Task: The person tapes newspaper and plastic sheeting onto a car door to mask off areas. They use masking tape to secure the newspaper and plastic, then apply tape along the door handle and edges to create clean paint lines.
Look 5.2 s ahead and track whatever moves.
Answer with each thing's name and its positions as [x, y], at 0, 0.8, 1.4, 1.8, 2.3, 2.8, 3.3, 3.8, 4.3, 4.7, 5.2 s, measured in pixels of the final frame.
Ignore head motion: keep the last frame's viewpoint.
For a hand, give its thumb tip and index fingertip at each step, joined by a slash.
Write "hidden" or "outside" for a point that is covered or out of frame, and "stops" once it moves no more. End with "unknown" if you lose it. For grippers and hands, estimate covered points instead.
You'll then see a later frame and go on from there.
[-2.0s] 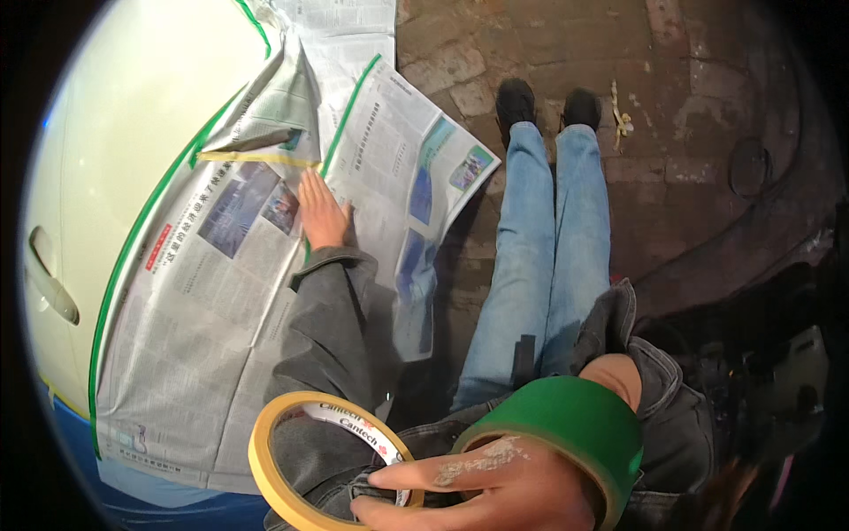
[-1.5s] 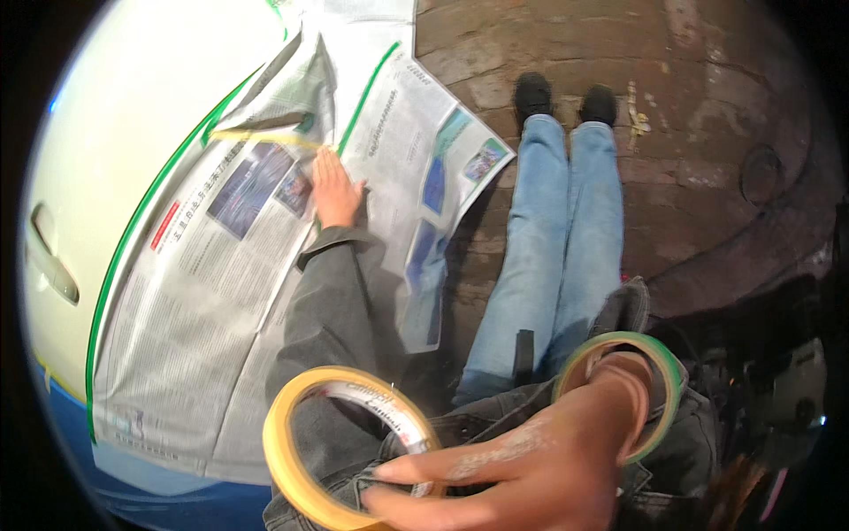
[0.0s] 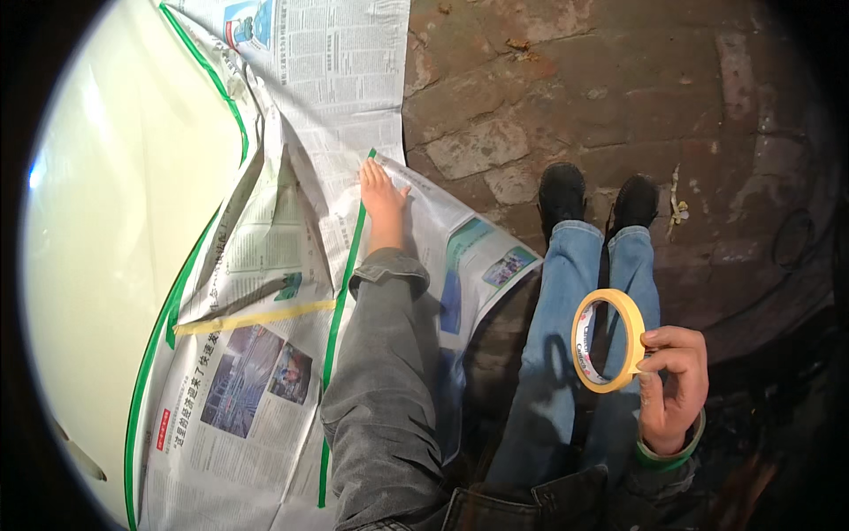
yellow masking tape roll: [608, 340] [619, 371] [568, 409] [531, 424] [511, 413] [472, 348] [476, 330] [518, 396] [511, 408] [507, 408] [517, 410]
short piece of yellow tape: hidden hidden hidden hidden [512, 444] [552, 444] [566, 439] [527, 482] [404, 501] [390, 494] [393, 494]
left hand: [408, 187]/[373, 162] [403, 214]/[372, 186] [571, 421]/[561, 401] [532, 427]/[532, 418] [501, 402]/[503, 402] [461, 330]/[450, 322] [458, 319]/[453, 316] [517, 396]/[514, 388] [507, 404]/[507, 400] [507, 406]/[507, 401] [514, 406]/[516, 403]
right hand: [637, 366]/[648, 362] [655, 402]/[666, 397] [583, 411]/[589, 410] [551, 417]/[559, 416] [522, 436]/[526, 435] [558, 426]/[562, 425] [572, 422]/[576, 421] [532, 447]/[540, 445] [402, 458]/[413, 452] [394, 450]/[405, 446] [407, 427]/[426, 417]

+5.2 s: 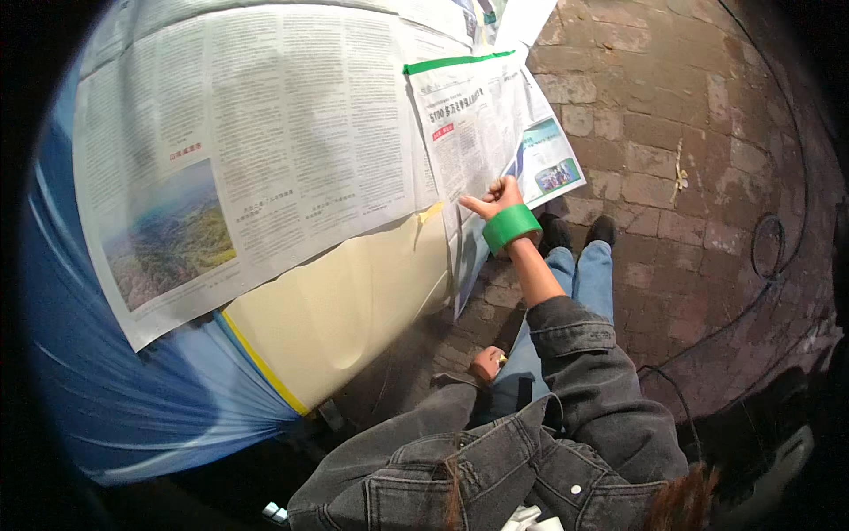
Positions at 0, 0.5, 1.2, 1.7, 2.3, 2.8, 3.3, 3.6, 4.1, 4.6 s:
yellow masking tape roll: [500, 358] [501, 325] [514, 302] [515, 311] [506, 341] [504, 344] [490, 330] [478, 313] [473, 296] [476, 297]
left hand: [500, 350]/[501, 351] [502, 328]/[500, 313] [517, 313]/[503, 285] [511, 309]/[511, 303] [498, 327]/[500, 325] [500, 334]/[501, 329] [489, 334]/[490, 316] [486, 311]/[464, 278] [475, 296]/[463, 272] [470, 273]/[475, 270]
right hand: [457, 197]/[488, 188] [421, 269]/[427, 266] [521, 299]/[526, 294] [522, 302]/[529, 300] [423, 260]/[433, 246] [362, 234]/[377, 191] [377, 264]/[391, 211] [477, 310]/[482, 284] [480, 281]/[491, 272] [469, 296]/[478, 285]

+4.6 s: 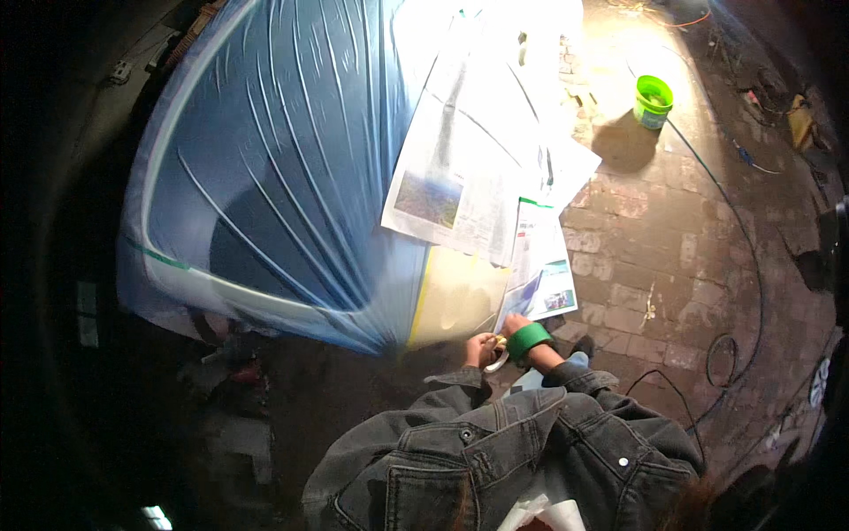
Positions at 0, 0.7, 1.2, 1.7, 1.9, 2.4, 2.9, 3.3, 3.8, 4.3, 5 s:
yellow masking tape roll: [494, 354] [505, 378] [494, 379] [491, 372] [494, 374] [504, 341] [529, 327] [538, 320] [539, 306] [524, 274] [515, 279]
left hand: [495, 336]/[498, 337] [495, 361]/[501, 362] [492, 363]/[495, 362] [493, 365]/[496, 365] [494, 364]/[498, 364] [507, 331]/[510, 330] [530, 319]/[531, 318] [538, 316]/[539, 317] [542, 300]/[543, 299] [521, 266]/[504, 261] [516, 271]/[518, 259]
right hand: [502, 335]/[508, 331] [446, 267]/[456, 267] [397, 229]/[407, 221] [394, 231]/[413, 209] [389, 248]/[406, 212] [455, 114]/[460, 106] [455, 64]/[470, 48] [433, 64]/[448, 43] [430, 90]/[427, 61] [527, 253]/[526, 252] [537, 157]/[538, 160]

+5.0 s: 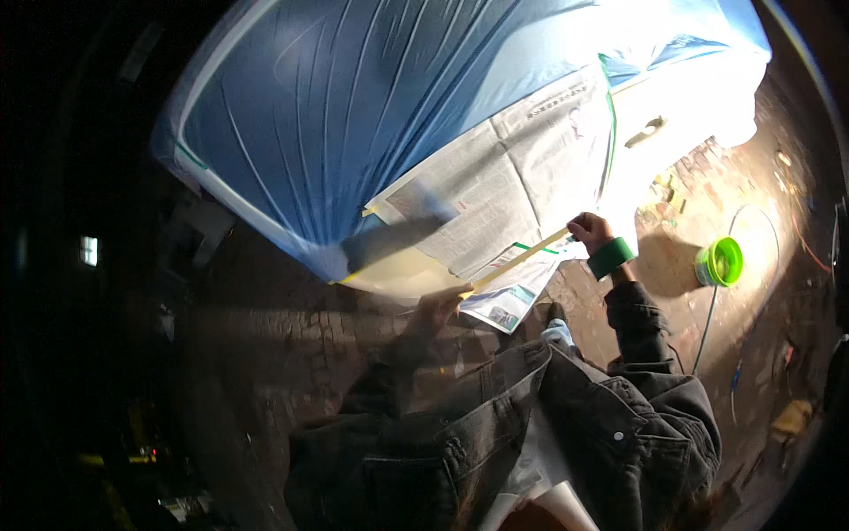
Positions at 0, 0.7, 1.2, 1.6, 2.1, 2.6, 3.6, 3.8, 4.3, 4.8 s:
yellow masking tape roll: [451, 301] [445, 200] [443, 183] [435, 179] [440, 178] [441, 175] [346, 255] [335, 252] hidden hidden
long strip of yellow tape: [520, 259] [542, 135] [535, 116] [532, 114] [528, 112] [525, 107] [465, 145] [465, 143] [458, 140] [468, 134]
left hand: [456, 298]/[468, 289] [463, 215]/[468, 198] [467, 192]/[468, 171] [464, 169]/[458, 153] [466, 154]/[462, 164] [470, 154]/[461, 162] [363, 243]/[359, 234] [363, 228]/[358, 223] [359, 222]/[359, 230] [370, 227]/[367, 233]
right hand: [566, 224]/[566, 226] [602, 92]/[603, 91] [595, 72]/[597, 71] [593, 71]/[622, 72] [592, 74]/[600, 88] [612, 77]/[595, 85] [505, 126]/[492, 130] [509, 126]/[492, 129] [397, 194]/[393, 195] [377, 221]/[370, 212]

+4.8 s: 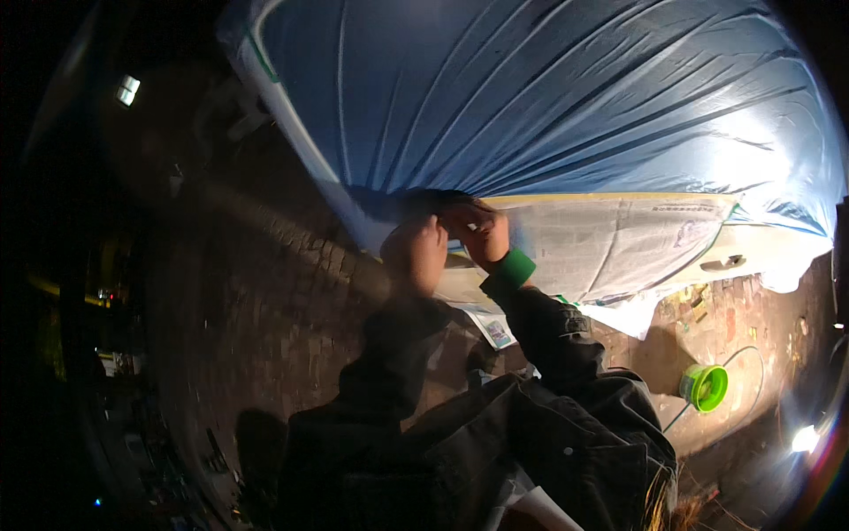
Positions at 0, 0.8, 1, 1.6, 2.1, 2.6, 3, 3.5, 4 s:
yellow masking tape roll: hidden [413, 242] [416, 245] [428, 257] [437, 267] [520, 323] [550, 348] [583, 374] [610, 395]
long strip of yellow tape: [597, 196] [613, 189] [605, 189] [598, 162] stops
left hand: [438, 224]/[430, 228] [429, 244]/[423, 234] [435, 254]/[431, 240] [429, 274]/[426, 263] [444, 279]/[442, 248] [524, 315]/[535, 292] [575, 374]/[579, 354] [592, 387]/[597, 375] [612, 394]/[620, 382]
right hand: [448, 220]/[444, 208] [438, 221]/[428, 201] [431, 229]/[422, 205] [459, 208]/[451, 196] [455, 262]/[465, 244] [544, 325]/[530, 316] [579, 372]/[575, 368] [590, 391]/[592, 385] [615, 404]/[618, 400]

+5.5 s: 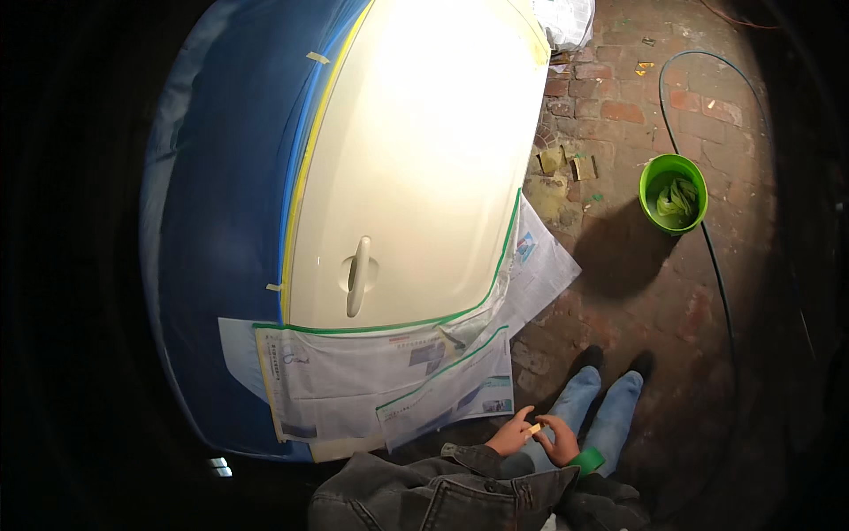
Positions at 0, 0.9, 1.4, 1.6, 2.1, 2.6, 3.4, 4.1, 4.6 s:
yellow masking tape roll: [533, 430] [551, 408] [541, 402] [540, 391] [530, 351] [550, 292] [531, 235] [524, 223] [522, 223]
left hand: [530, 432]/[533, 410] [324, 302]/[296, 291] [329, 290]/[297, 277] [327, 275]/[295, 262] [340, 197]/[309, 175] [359, 117]/[335, 92] [382, 30]/[362, 12] [392, 3]/outside outside
right hand: [534, 435]/[539, 422] [540, 422]/[552, 417] [531, 414]/[544, 409] [529, 403]/[543, 399] [519, 364]/[532, 360] [538, 307]/[551, 302] [516, 241]/[525, 241] [511, 226]/[517, 227] [509, 227]/[515, 228]

